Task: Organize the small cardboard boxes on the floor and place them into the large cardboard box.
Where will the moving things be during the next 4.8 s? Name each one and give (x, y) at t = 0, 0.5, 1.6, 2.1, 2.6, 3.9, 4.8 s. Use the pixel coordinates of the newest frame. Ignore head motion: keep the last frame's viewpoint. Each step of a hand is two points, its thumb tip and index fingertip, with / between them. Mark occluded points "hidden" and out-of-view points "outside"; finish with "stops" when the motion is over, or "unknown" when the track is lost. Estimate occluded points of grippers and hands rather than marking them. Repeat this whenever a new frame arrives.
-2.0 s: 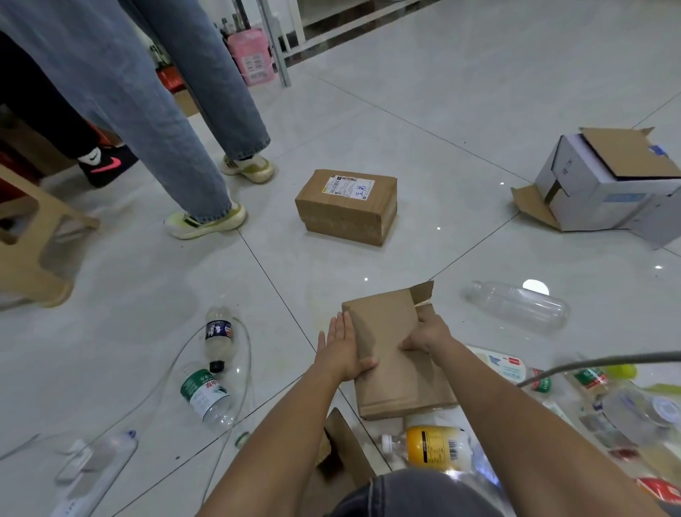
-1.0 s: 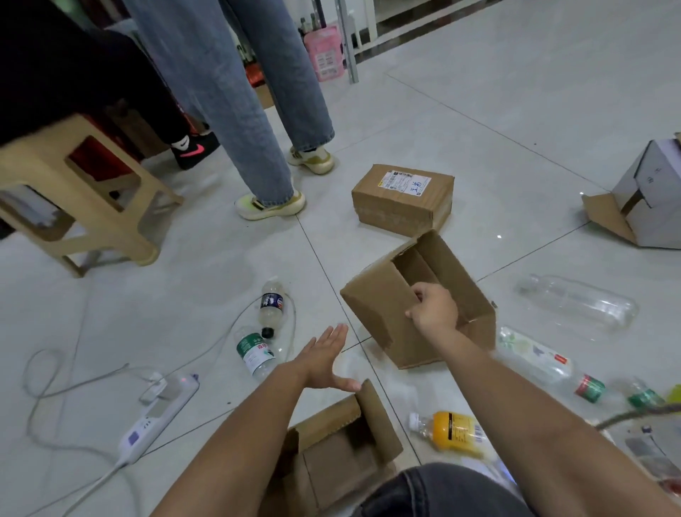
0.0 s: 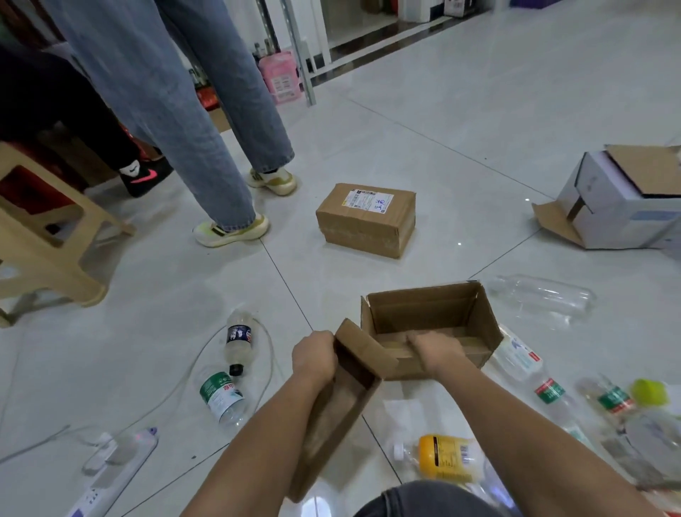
open brown cardboard box: (429, 328) (599, 230) hidden hidden hidden hidden hidden
left hand: (321, 348)/(328, 347) (404, 164)/(423, 173) unknown
right hand: (424, 356)/(413, 346) (616, 229)/(583, 233) unknown

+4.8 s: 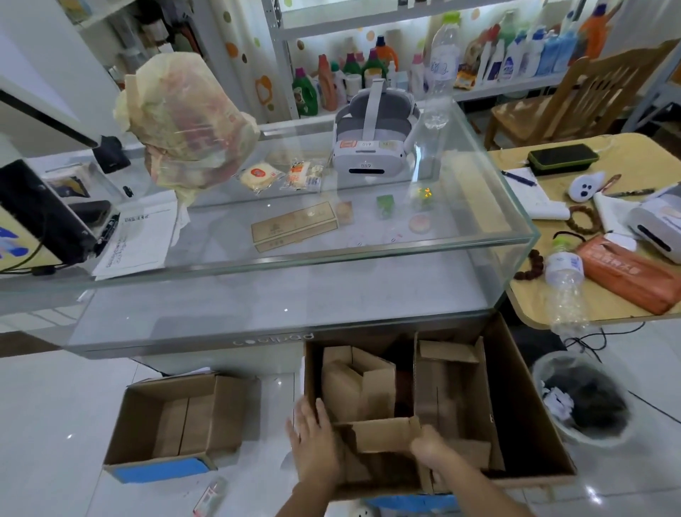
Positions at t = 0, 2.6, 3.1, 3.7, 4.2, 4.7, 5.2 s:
shallow brown cardboard box with flaps: (378, 456) hidden (384, 449) (377, 428) (362, 430) (362, 430) hidden
small narrow brown cardboard box: (359, 384) hidden (362, 354) (366, 355) (366, 355) hidden hidden

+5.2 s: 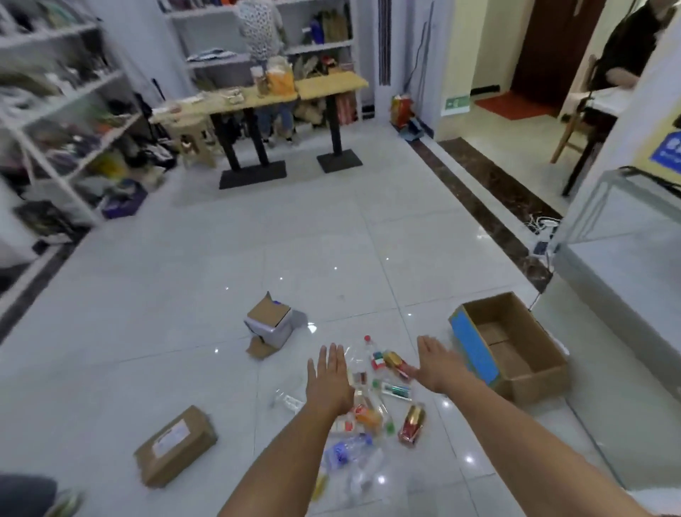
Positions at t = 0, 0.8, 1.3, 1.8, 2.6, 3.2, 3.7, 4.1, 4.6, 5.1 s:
white and brown cardboard box with blue tab: (270, 324) (270, 324) (270, 324) (270, 324) (260, 324) (247, 338) (243, 345) (221, 351) (217, 354) (218, 355)
left hand: (350, 380)/(336, 343) (150, 406)/(124, 384) (93, 380)/(84, 356) (181, 350)/(173, 333) (229, 359)/(226, 342) (211, 369)/(208, 353) (201, 382)/(194, 368) (193, 394)/(182, 399) (202, 402)/(195, 416) (196, 406)/(195, 412)
right hand: (400, 361)/(421, 333) (209, 338)/(223, 312) (171, 319)/(188, 301) (226, 311)/(241, 296) (245, 338)/(251, 329) (241, 338)/(240, 335) (242, 351)/(257, 329) (222, 355)/(226, 338) (220, 356)/(216, 342) (221, 357)/(216, 343)

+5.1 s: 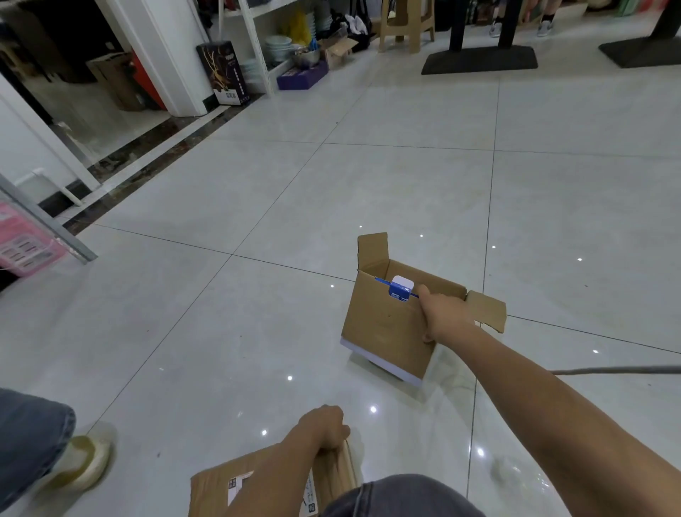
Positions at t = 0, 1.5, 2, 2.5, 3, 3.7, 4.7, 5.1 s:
brown cardboard box with white shipping label: (275, 482) (339, 406) (313, 377) (304, 358) outside hidden hidden hidden
white and brown cardboard box with blue tab: (402, 320) (408, 310) (416, 315) (418, 308) (606, 117) hidden hidden hidden
left hand: (344, 423)/(335, 432) (367, 455)/(386, 401) (377, 425)/(379, 357) (330, 361)/(342, 318) (346, 83)/(341, 98) unknown
right hand: (429, 336)/(423, 296) (435, 318)/(424, 304) (444, 333)/(438, 326) (449, 326)/(446, 324) outside unknown

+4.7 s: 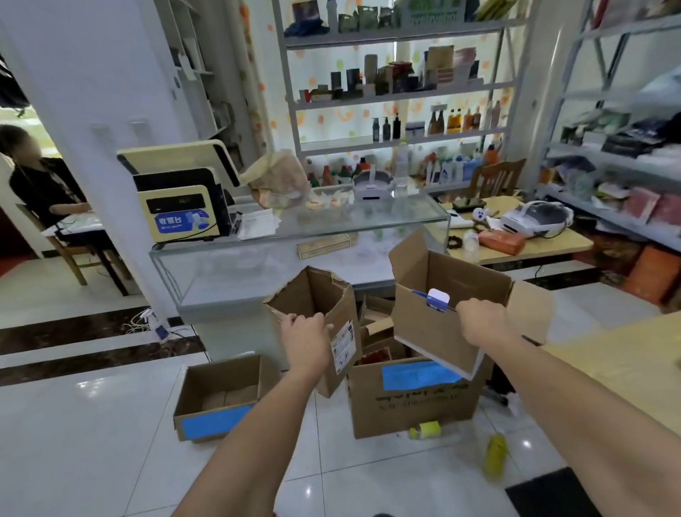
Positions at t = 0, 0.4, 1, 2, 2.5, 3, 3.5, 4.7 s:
brown cardboard box with white shipping label: (316, 328) (337, 282) (364, 262) (384, 268) (383, 272) (383, 265) (394, 250) (410, 285)
white and brown cardboard box with blue tab: (452, 311) (448, 275) (458, 264) (444, 297) (445, 307) (438, 302) (436, 293) (436, 293)
left hand: (328, 317)/(325, 331) (346, 280)/(345, 290) (366, 259)/(366, 267) (388, 270)/(386, 278) (387, 274)/(384, 281) (387, 266)/(387, 272) (391, 253)/(386, 255) (372, 285)/(355, 279)
right hand: (469, 321)/(461, 322) (465, 281)/(460, 283) (466, 265)/(461, 266) (430, 293)/(427, 295) (430, 300)/(428, 304) (413, 286)/(414, 284) (414, 264)/(431, 248) (410, 270)/(413, 259)

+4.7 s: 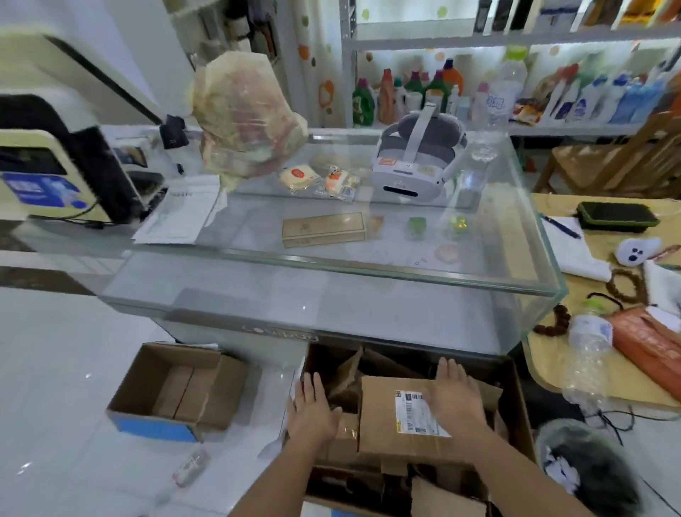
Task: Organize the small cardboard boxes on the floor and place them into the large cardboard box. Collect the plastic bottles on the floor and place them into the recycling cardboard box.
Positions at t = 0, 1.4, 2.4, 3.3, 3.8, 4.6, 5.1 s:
small clear bottle with white and red label: (187, 469) (187, 469) (187, 469) (187, 469) (190, 470) (188, 469) (159, 484)
left hand: (337, 400)/(312, 369) outside outside outside outside outside outside
right hand: (425, 383)/(444, 352) outside (121, 494)/(112, 464) (158, 500)/(145, 478) (160, 502)/(152, 498) (155, 493)/(147, 488) (145, 479)/(133, 473)

